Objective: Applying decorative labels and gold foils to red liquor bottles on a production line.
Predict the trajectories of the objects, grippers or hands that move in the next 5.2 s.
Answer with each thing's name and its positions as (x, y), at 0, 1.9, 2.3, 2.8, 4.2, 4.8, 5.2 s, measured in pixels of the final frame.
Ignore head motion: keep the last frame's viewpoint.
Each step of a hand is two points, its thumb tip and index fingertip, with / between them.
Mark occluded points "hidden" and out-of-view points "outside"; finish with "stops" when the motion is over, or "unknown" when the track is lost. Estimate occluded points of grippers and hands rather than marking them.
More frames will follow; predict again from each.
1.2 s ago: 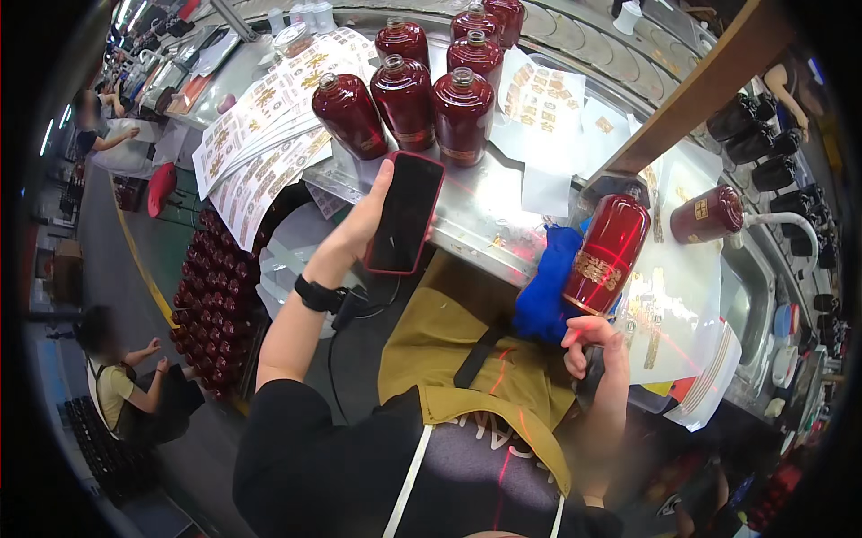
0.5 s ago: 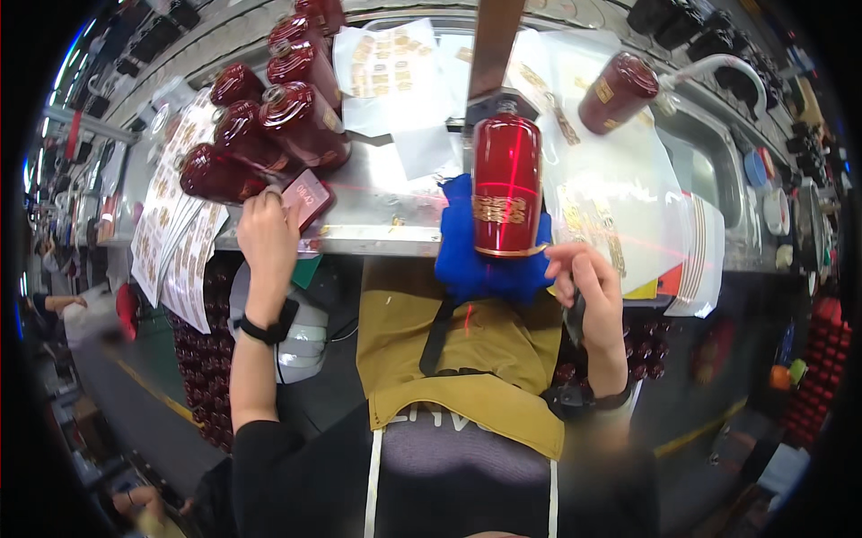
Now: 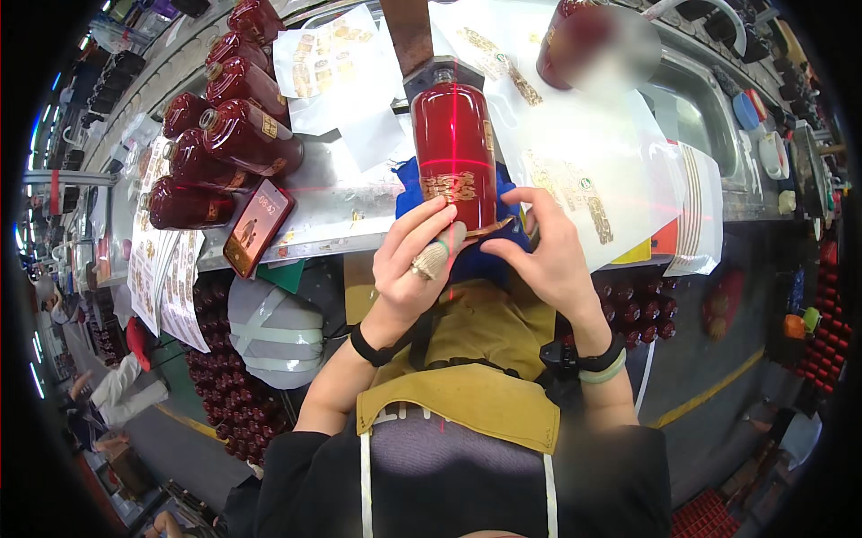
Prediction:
thin gold foil strip: (490, 229) (480, 232) (479, 232) (482, 231) (477, 233) (463, 236) (462, 235)
small dark scraper card: (529, 229) (548, 231) (545, 230) (542, 230) (532, 227) (519, 230) (520, 229)
right hand: (495, 240)/(512, 200) (508, 231)/(521, 230) (505, 229)/(517, 227) (501, 228)/(514, 229) (495, 225)/(509, 221) (475, 222)/(495, 223) (475, 222)/(495, 226)

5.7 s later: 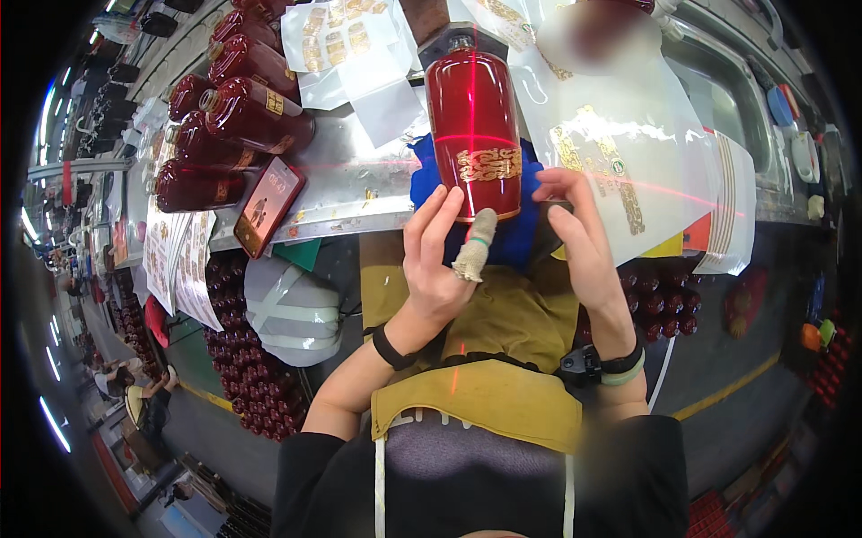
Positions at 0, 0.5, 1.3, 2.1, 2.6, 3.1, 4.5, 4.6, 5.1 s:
red liquor bottle with gold labels: (474, 134) (473, 132) (469, 131) (468, 134) (469, 135) (628, 305) hidden hidden hidden
thin gold foil strip: (502, 217) (495, 217) (483, 217) (471, 221) (478, 217) hidden hidden hidden hidden
small dark scraper card: (550, 226) (504, 248) (510, 239) (514, 243) (548, 216) (730, 265) hidden hidden hidden
left hand: (476, 223)/(480, 209) (464, 217)/(467, 174) (462, 214)/(457, 167) (449, 217)/(427, 166) (426, 117)/(425, 101) (612, 329)/(613, 232) (442, 224)/(456, 203) (444, 222)/(458, 200) (436, 230)/(447, 207)
right hand: (547, 202)/(538, 185) (516, 212)/(512, 203) (520, 205)/(521, 202) (526, 210)/(529, 207) (566, 187)/(562, 183) (692, 265)/(696, 238) (685, 317)/(691, 315) (707, 296)/(718, 290) (614, 41)/outside

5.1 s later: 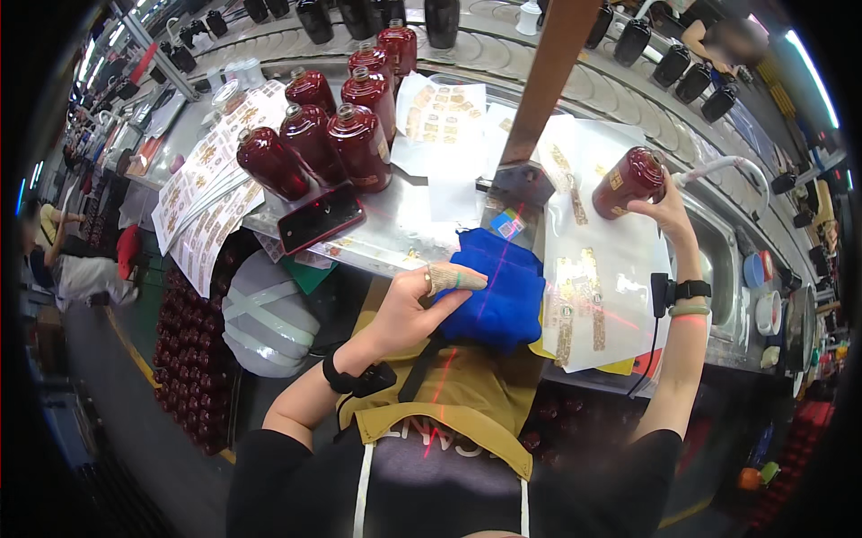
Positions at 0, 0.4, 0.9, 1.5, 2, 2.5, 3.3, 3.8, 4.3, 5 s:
red liquor bottle with gold labels: (629, 183) (590, 230) (517, 240) (514, 242) (503, 250) (500, 249) (516, 242) stops
left hand: (464, 295)/(480, 282) (496, 315)/(504, 252) (494, 302)/(486, 231) (473, 297)/(483, 239) (504, 294)/(498, 246) (506, 300)/(499, 236) (486, 309)/(482, 238) (485, 296)/(476, 242) unknown
right hand: (627, 204)/(646, 159) (600, 225)/(600, 201) (526, 207)/(520, 227) (692, 309)/(699, 300) (698, 303)/(704, 292) (727, 310)/(732, 302) (509, 307)/(523, 291) (516, 308)/(528, 314) stops

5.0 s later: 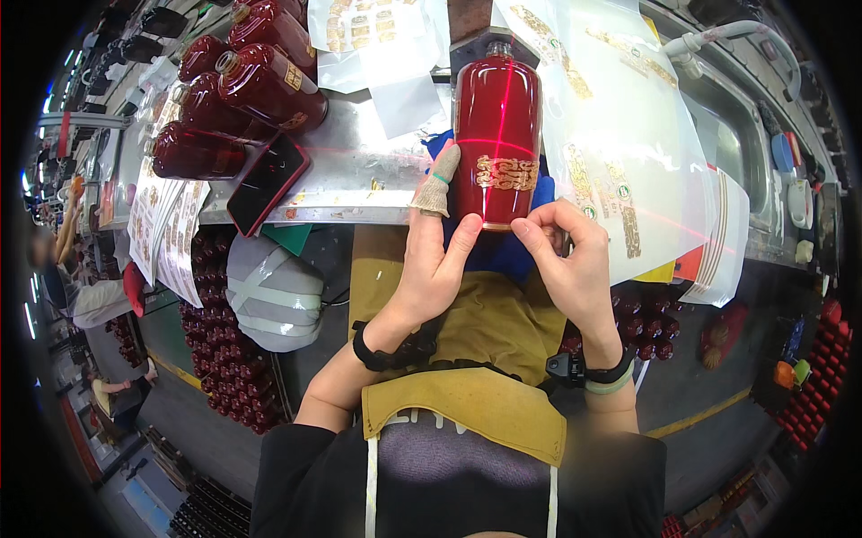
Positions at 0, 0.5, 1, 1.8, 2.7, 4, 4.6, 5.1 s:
thin gold foil strip: (498, 227) (499, 226) (514, 226) (523, 227) (509, 231) stops
left hand: (474, 218)/(449, 154) (473, 227)/(475, 215) (470, 228)/(477, 224) (482, 230)/(491, 219) (461, 220)/(455, 203) (478, 218)/(474, 202) (469, 226)/(477, 207) (481, 227)/(478, 210)
right hand: (517, 225)/(530, 233) (515, 225)/(529, 231) (542, 225)/(549, 227) (542, 226)/(553, 229) (547, 239)/(557, 238) (538, 228)/(550, 230) (541, 226)/(551, 228) (535, 230)/(545, 231)

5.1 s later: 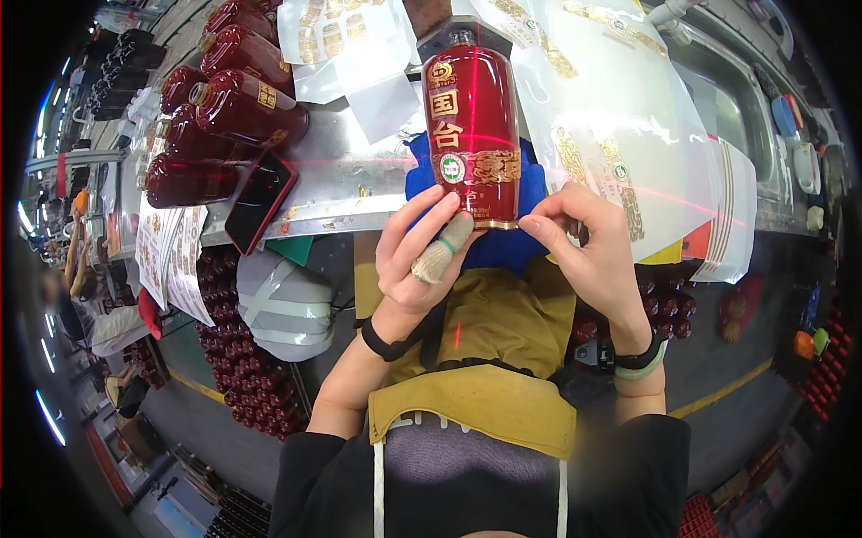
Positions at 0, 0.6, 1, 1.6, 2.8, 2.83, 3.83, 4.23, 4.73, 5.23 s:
left hand: (472, 224)/(463, 208) (441, 283)/(421, 259) (414, 256)/(390, 208) (461, 221)/(458, 210) (452, 218)/(449, 210) (453, 220)/(450, 207) (468, 219)/(472, 207) (459, 218)/(460, 206) (470, 223)/(462, 208) (450, 290)/(464, 292)
right hand: (526, 223)/(538, 221) (528, 219)/(542, 219) (529, 226)/(543, 226) (535, 220)/(546, 217) (518, 221)/(534, 220) (519, 220)/(535, 219) (518, 219)/(531, 218) (515, 220)/(529, 218) (506, 254)/(522, 247) (515, 239)/(528, 235)

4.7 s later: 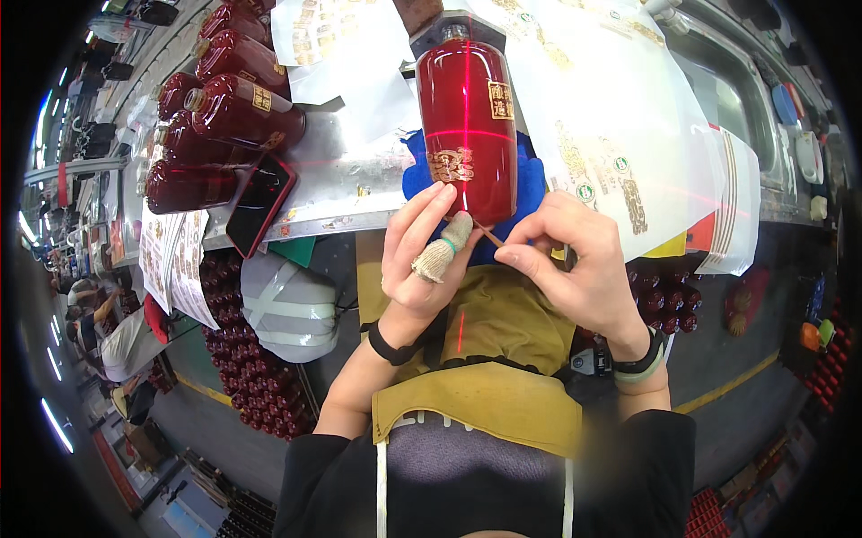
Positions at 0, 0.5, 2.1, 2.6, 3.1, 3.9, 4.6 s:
thin gold foil strip: (489, 235) (490, 222) (492, 217) (489, 222) (496, 217) (490, 217) (478, 216)
left hand: (469, 219)/(459, 205) (450, 288)/(464, 290) (469, 213)/(464, 208) (456, 214)/(445, 201) (472, 220)/(471, 210) (459, 214)/(452, 203) (482, 248)/(401, 200)
right hand: (505, 250)/(521, 243) (514, 234)/(527, 230) (514, 212)/(529, 211) (515, 226)/(532, 224) (513, 212)/(529, 211) (527, 197)/(535, 197) (522, 251)/(532, 241)

